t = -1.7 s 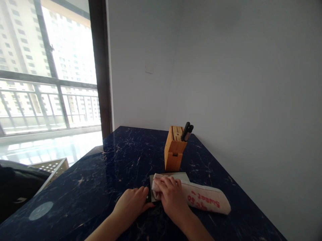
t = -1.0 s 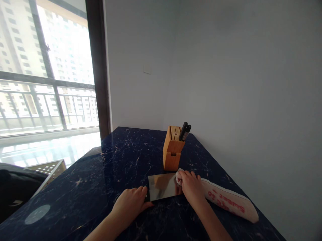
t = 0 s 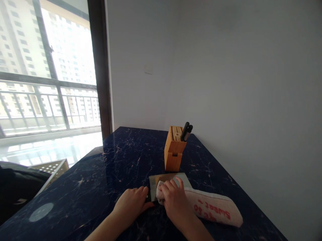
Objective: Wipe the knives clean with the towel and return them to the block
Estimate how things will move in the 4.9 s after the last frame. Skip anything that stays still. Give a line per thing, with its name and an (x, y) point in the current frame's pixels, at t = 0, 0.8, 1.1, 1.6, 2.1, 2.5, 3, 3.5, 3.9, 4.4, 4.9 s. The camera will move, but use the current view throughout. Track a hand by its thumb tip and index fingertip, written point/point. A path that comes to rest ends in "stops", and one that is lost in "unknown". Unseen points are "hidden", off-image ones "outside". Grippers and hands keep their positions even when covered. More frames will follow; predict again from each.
cleaver with black handle: (154, 187) (154, 188) (154, 188) (154, 188) (154, 188) (154, 188) (154, 193) (156, 192) (155, 179) (157, 189) (158, 190)
white towel with red lettering: (202, 204) (202, 204) (202, 204) (202, 204) (202, 204) (202, 203) (199, 200) (197, 194) (195, 200) (205, 201) (219, 204)
right hand: (167, 194)/(160, 190) (166, 194)/(158, 193) (166, 195)/(157, 193) (166, 194)/(157, 192) (167, 193)/(156, 187) (168, 191)/(161, 182) (164, 184)/(161, 181) (163, 181)/(158, 175) (159, 194)/(155, 189) (171, 189)/(166, 187) (184, 182)/(179, 179)

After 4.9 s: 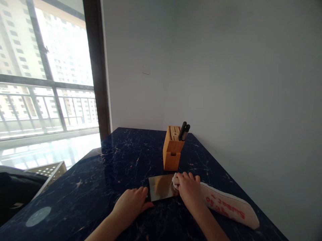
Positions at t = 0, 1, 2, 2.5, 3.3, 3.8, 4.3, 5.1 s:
cleaver with black handle: (157, 189) (157, 189) (152, 185) (157, 190) (145, 160) (136, 161) (143, 168) (190, 102)
white towel with red lettering: (216, 201) (212, 193) (197, 200) (220, 204) (196, 199) (181, 198) stops
left hand: (153, 203)/(145, 198) (154, 202)/(146, 197) (153, 203)/(146, 197) (153, 205)/(145, 198) (134, 173)/(129, 189) (137, 169)/(139, 183) (142, 172)/(158, 182) (156, 198)/(155, 203)
right hand: (182, 181)/(177, 178) (178, 176)/(174, 172) (161, 193)/(157, 187) (184, 182)/(181, 178) (166, 190)/(160, 183) (143, 215)/(150, 196) (149, 206)/(141, 199) (210, 70)/(209, 75)

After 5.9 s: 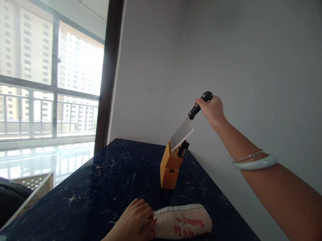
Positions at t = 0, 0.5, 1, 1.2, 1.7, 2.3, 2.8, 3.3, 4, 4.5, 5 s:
cleaver with black handle: (187, 125) (184, 129) (172, 137) stops
white towel with red lettering: (176, 222) (176, 222) (176, 222) (176, 222) (176, 222) (176, 222) (176, 222) (176, 222) (200, 213) (193, 215) (193, 218)
small knife with black handle: (181, 150) (181, 150) (181, 150) (181, 150) (181, 150) (184, 140) (160, 171) (135, 184) (146, 190) (149, 206) (145, 216)
left hand: (155, 221)/(153, 225) (155, 220)/(152, 225) (155, 222)/(152, 226) (154, 223)/(152, 226) (152, 228)/(158, 222) (148, 229)/(160, 222) (146, 194)/(155, 202) (142, 189)/(145, 193) (140, 194)/(139, 209) (147, 207)/(143, 223) (146, 220)/(142, 225)
right hand: (198, 101)/(199, 104) (191, 104)/(193, 108) (173, 126)/(176, 127) (171, 130)/(174, 134) (176, 138)/(183, 135) (191, 124)/(190, 125) (168, 182)/(163, 179) (147, 220)/(146, 206) (172, 200)/(169, 195) (161, 205)/(159, 196) (159, 210)/(154, 208)

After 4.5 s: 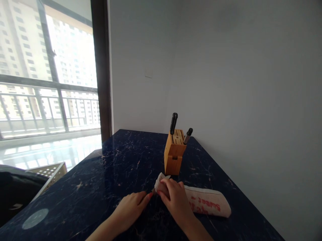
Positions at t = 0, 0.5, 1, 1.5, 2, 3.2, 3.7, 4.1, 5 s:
white towel with red lettering: (198, 200) (197, 202) (197, 203) (198, 204) (216, 208) (198, 215) (199, 216) stops
small knife with black handle: (153, 191) (150, 200) (150, 201) (150, 201) (155, 197) (151, 199) (151, 201) stops
left hand: (149, 193)/(146, 207) (149, 204)/(146, 208) (149, 204)/(146, 207) (148, 205)/(145, 207) (149, 205)/(145, 209) (149, 205)/(146, 207) (149, 205)/(146, 209) stops
right hand: (164, 191)/(161, 183) (162, 195)/(157, 193) (162, 197)/(156, 198) (162, 198)/(157, 197) (176, 184)/(173, 183) (161, 195)/(155, 195) (162, 197)/(156, 198) (162, 200)/(155, 201) (162, 200)/(155, 202)

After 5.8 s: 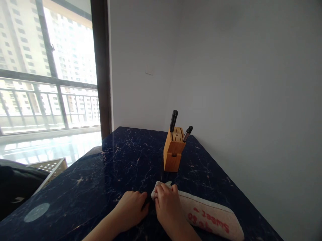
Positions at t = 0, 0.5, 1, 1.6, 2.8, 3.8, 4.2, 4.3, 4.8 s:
white towel with red lettering: (199, 212) (199, 211) (200, 212) (200, 212) (209, 214) (209, 214) (209, 215) (202, 213) (213, 217)
small knife with black handle: (149, 197) (150, 197) (150, 197) (150, 197) (153, 194) (149, 186) (150, 188) (149, 189) (151, 184)
left hand: (147, 202)/(144, 205) (147, 202)/(145, 204) (147, 202)/(144, 204) (147, 201)/(144, 204) (147, 201)/(144, 203) (143, 193)/(140, 196) (144, 194)/(142, 197) (145, 195)/(142, 198) (147, 186)/(144, 195)
right hand: (161, 197)/(154, 195) (161, 195)/(154, 194) (161, 196)/(155, 195) (162, 194)/(156, 194) (170, 184)/(167, 185) (170, 185)/(167, 182) (168, 184)/(166, 184) (162, 188)/(161, 188) (173, 180)/(172, 178)

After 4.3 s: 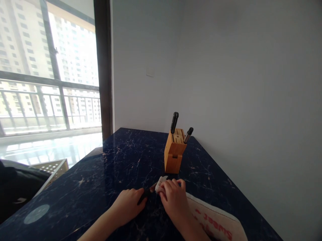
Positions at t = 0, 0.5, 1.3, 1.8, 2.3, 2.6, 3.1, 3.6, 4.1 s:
white towel with red lettering: (203, 215) (214, 219) (207, 217) (206, 216) (203, 216) (203, 218) (202, 219) (212, 219) (216, 221)
small knife with black handle: (150, 190) (152, 185) (155, 194) (155, 195) (153, 196) (152, 197) (152, 197) (156, 194) (155, 195)
left hand: (145, 197)/(143, 199) (148, 188)/(145, 196) (151, 198)/(149, 197) (152, 199)/(150, 198) stops
right hand: (163, 190)/(162, 189) (174, 181)/(172, 180) (166, 187)/(164, 187) (166, 189)/(161, 189) (164, 191)/(159, 191) (163, 195)/(158, 196) (162, 195)/(156, 196) (172, 185)/(167, 187) (178, 181)/(173, 182)

